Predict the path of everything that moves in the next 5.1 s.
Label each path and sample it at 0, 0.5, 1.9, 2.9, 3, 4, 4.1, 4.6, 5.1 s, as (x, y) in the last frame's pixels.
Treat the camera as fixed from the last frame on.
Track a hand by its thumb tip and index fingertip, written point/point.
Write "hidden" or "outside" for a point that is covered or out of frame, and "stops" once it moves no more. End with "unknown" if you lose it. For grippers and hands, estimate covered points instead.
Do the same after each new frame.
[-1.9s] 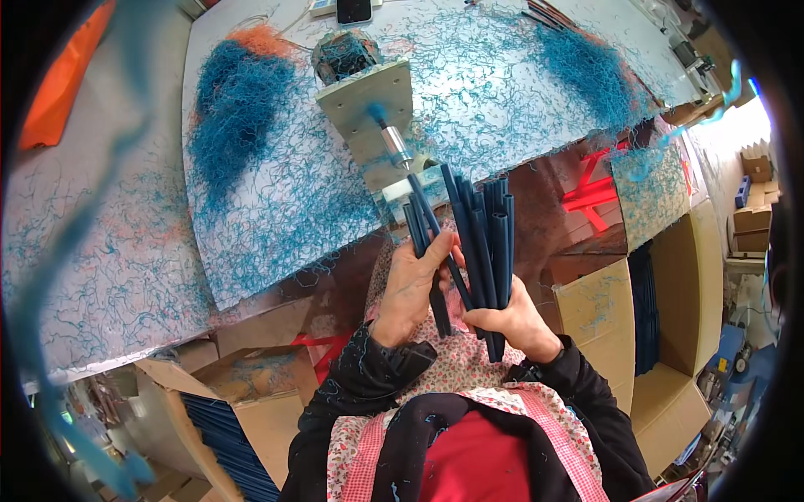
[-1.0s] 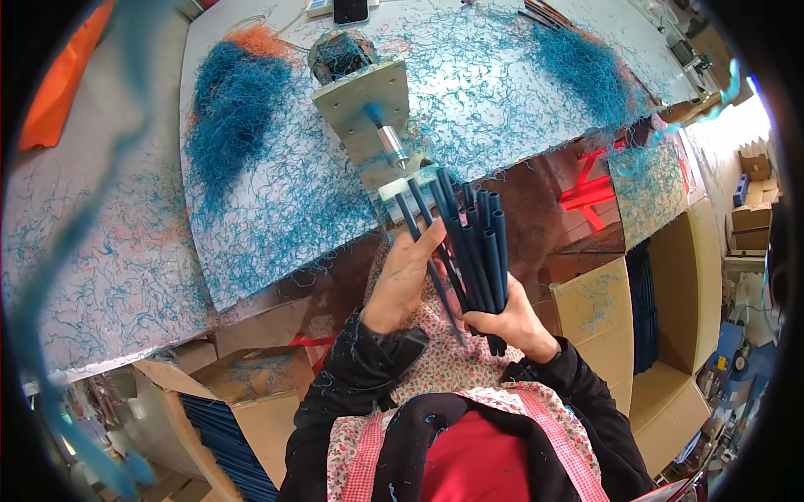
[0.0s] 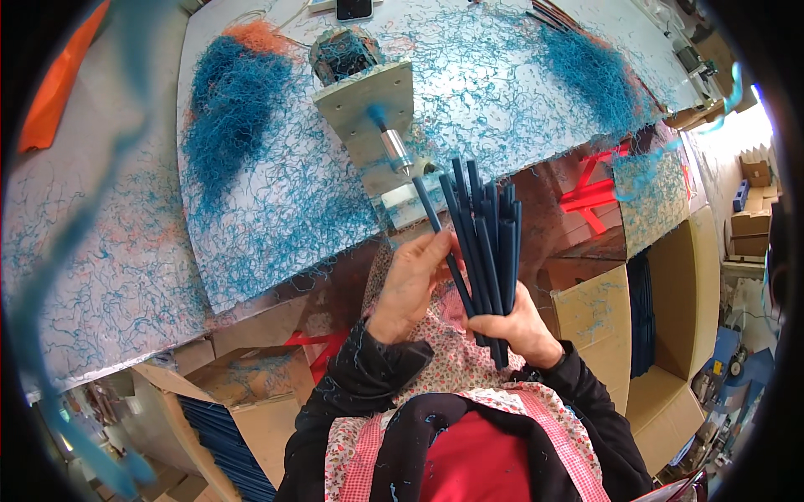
bundle of dark blue tubes: (486, 260) (482, 260) outside hidden hidden hidden hidden hidden hidden
bundle of dark blue tubes: hidden hidden hidden hidden hidden hidden hidden (578, 324) (606, 338)
left hand: (440, 230)/(459, 238) (453, 229)/(463, 219) (255, 491)/outside (274, 500)/outside (257, 484)/(257, 498) (405, 322)/(393, 302) (401, 326)/(388, 305) (367, 321)/(361, 306) (387, 301)/(383, 283)
right hand: (469, 323)/(469, 297) (473, 319)/(468, 291) (388, 309)/(379, 310) (412, 296)/(399, 298) (429, 293)/(419, 293) (579, 352)/(590, 324) (574, 352)/(586, 324) (577, 347)/(582, 327) (608, 362)/(614, 342)

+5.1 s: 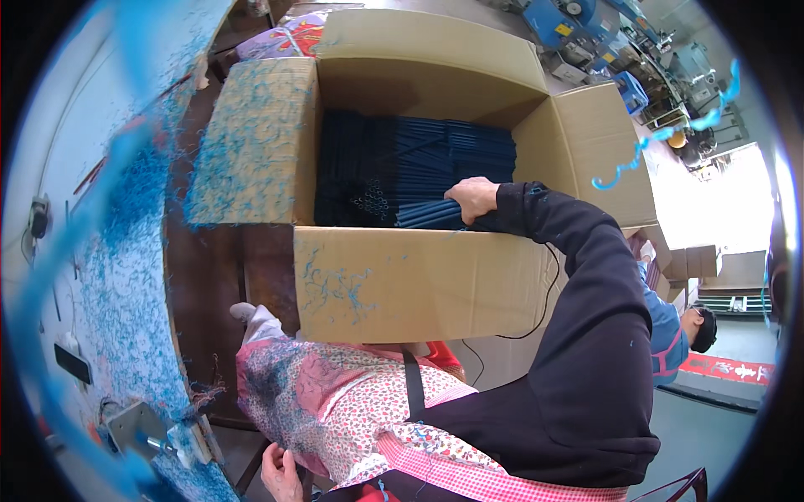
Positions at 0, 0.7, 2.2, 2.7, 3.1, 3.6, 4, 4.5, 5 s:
bundle of dark blue tubes: (440, 212) (384, 182) (247, 477) (238, 465) (254, 473) (230, 460) (251, 467) (230, 460) (240, 460)
left hand: (287, 453)/(274, 446) (267, 441)/(250, 422) (234, 468)/(232, 456) (223, 453)/(220, 447) (248, 467)/(240, 458) (213, 452)/(209, 445) (242, 462)/(234, 451) (211, 453)/(208, 445) (240, 461)/(235, 452)
right hand: (470, 219)/(451, 199) (396, 228)/(380, 182) (229, 456)/(235, 455) (240, 456)/(238, 450) (247, 461)/(247, 454) (252, 458)/(238, 440) (255, 457)/(245, 441) (250, 465)/(245, 450) (242, 459)/(241, 453)

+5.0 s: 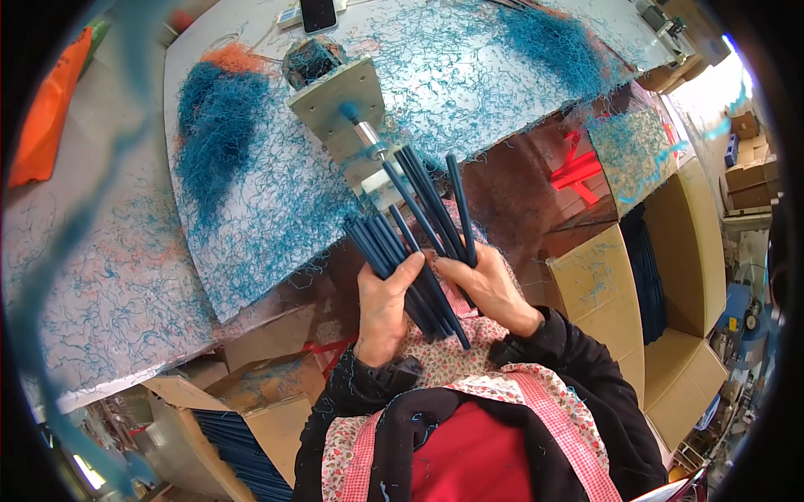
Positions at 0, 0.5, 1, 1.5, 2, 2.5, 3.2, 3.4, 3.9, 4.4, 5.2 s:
bundle of dark blue tubes: (420, 256) (419, 240) (417, 240) (427, 246) (412, 236) (415, 228) (426, 231) (423, 228) (441, 235) (435, 232) (434, 234)
left hand: (420, 256)/(415, 244) (412, 220)/(405, 209) (410, 227)/(396, 214) (428, 255)/(424, 241) (408, 243)/(403, 235) (405, 226)/(402, 218) (410, 235)/(408, 229) (408, 234)/(406, 229) (422, 218)/(425, 214) (416, 214)/(419, 210) (405, 210)/(409, 214)
right hand: (439, 260)/(434, 254) (439, 261)/(431, 241) (444, 267)/(438, 248) (437, 257)/(432, 247) (439, 257)/(436, 250) (435, 263)/(430, 247) (445, 275)/(439, 258) (438, 266)/(434, 254) (447, 286)/(435, 247) stops

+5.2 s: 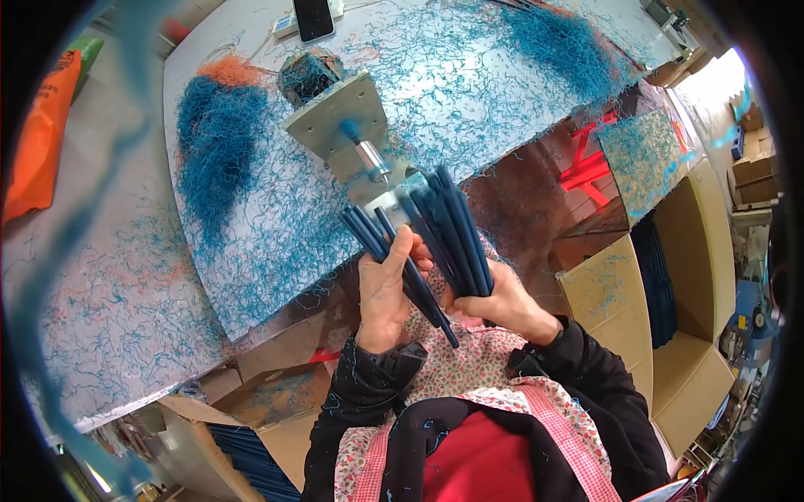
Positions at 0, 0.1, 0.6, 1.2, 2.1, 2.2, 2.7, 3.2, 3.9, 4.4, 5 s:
bundle of dark blue tubes: (440, 255) (431, 259) (450, 251) (459, 245) (462, 253) (458, 245) (465, 258) (447, 259) (461, 248) (476, 287) (467, 324)
left hand: (409, 231)/(414, 234) (421, 230)/(430, 233) (406, 225)/(424, 235) (421, 223)/(436, 237) (432, 241)/(441, 243) (427, 231)/(435, 233) (427, 227)/(438, 224) (411, 222)/(434, 223) (422, 226)/(443, 230) (375, 242)/(399, 243) (477, 353)/(480, 327)
right hand: (450, 307)/(444, 280) (443, 328)/(433, 281) (449, 311)/(445, 284) (461, 306)/(450, 256) (463, 311)/(458, 260) (459, 302)/(451, 250) (459, 322)/(455, 263) (457, 314)/(456, 260) (469, 314)/(459, 262) (502, 325)/(495, 287) (486, 318)/(441, 275)

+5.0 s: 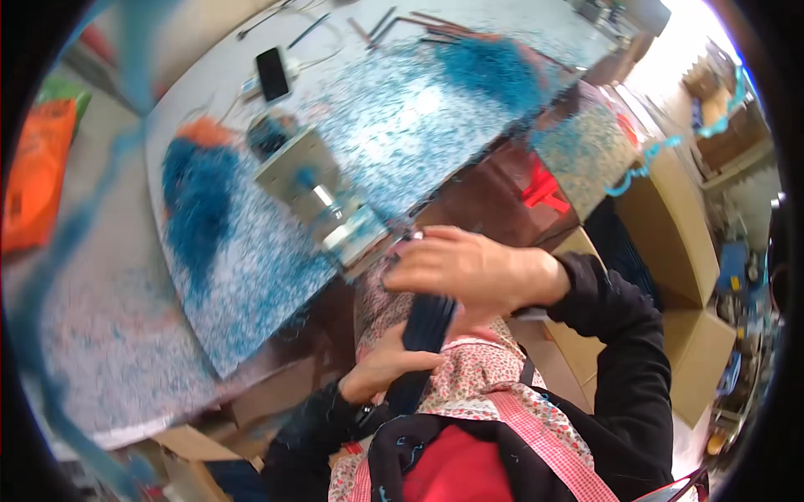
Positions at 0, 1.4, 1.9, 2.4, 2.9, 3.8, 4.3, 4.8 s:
bundle of dark blue tubes: (425, 333) (362, 316) (369, 303) (364, 304) (376, 299) (371, 286) (358, 284) (388, 307)
left hand: (441, 359)/(442, 337) (373, 298)/(366, 291) (372, 285)/(369, 276) (371, 292)/(357, 277) (384, 289)/(378, 279) (373, 274)/(366, 265) (364, 261)/(361, 254) (385, 306)/(383, 295)
right hand: (440, 323)/(390, 288) (388, 268)/(376, 279) (388, 289)/(386, 283) (386, 282)/(379, 276) (387, 282)/(381, 270) (391, 292)/(388, 279) (393, 321)/(394, 288) (397, 302)/(396, 296)

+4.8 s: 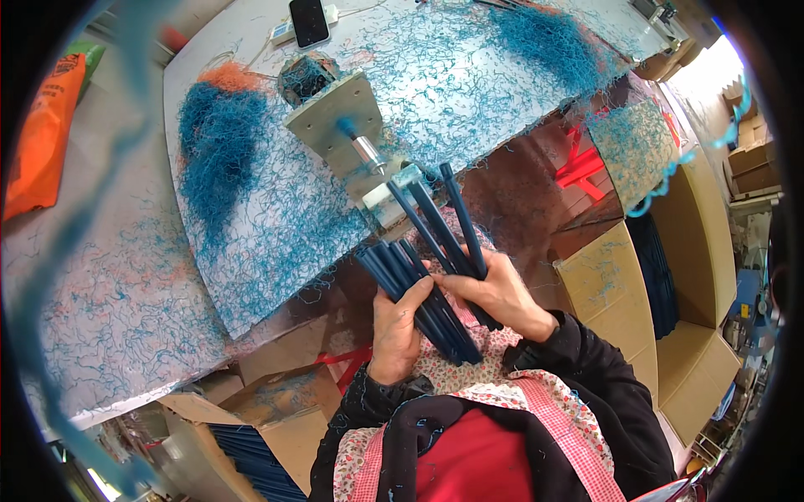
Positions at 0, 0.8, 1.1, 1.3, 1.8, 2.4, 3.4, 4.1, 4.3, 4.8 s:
bundle of dark blue tubes: (430, 279) (422, 248) (424, 248) (428, 248) (428, 255) (437, 247) (445, 242) (439, 251) (447, 248) (445, 246)
left hand: (426, 277)/(423, 265) (409, 234)/(406, 226) (407, 222)/(409, 218) (410, 226)/(411, 221) (414, 244)/(418, 240) (418, 233)/(416, 224) (425, 221)/(433, 227) (422, 226)/(432, 223) (429, 232)/(435, 231) (419, 229)/(430, 237)
right hand: (443, 276)/(440, 268) (443, 266)/(437, 252) (441, 297)/(436, 263) (447, 293)/(444, 265) (447, 286)/(437, 261) (447, 276)/(439, 254) (450, 280)/(447, 263) (452, 303)/(450, 268) (453, 295)/(449, 269) (456, 293)/(451, 267)

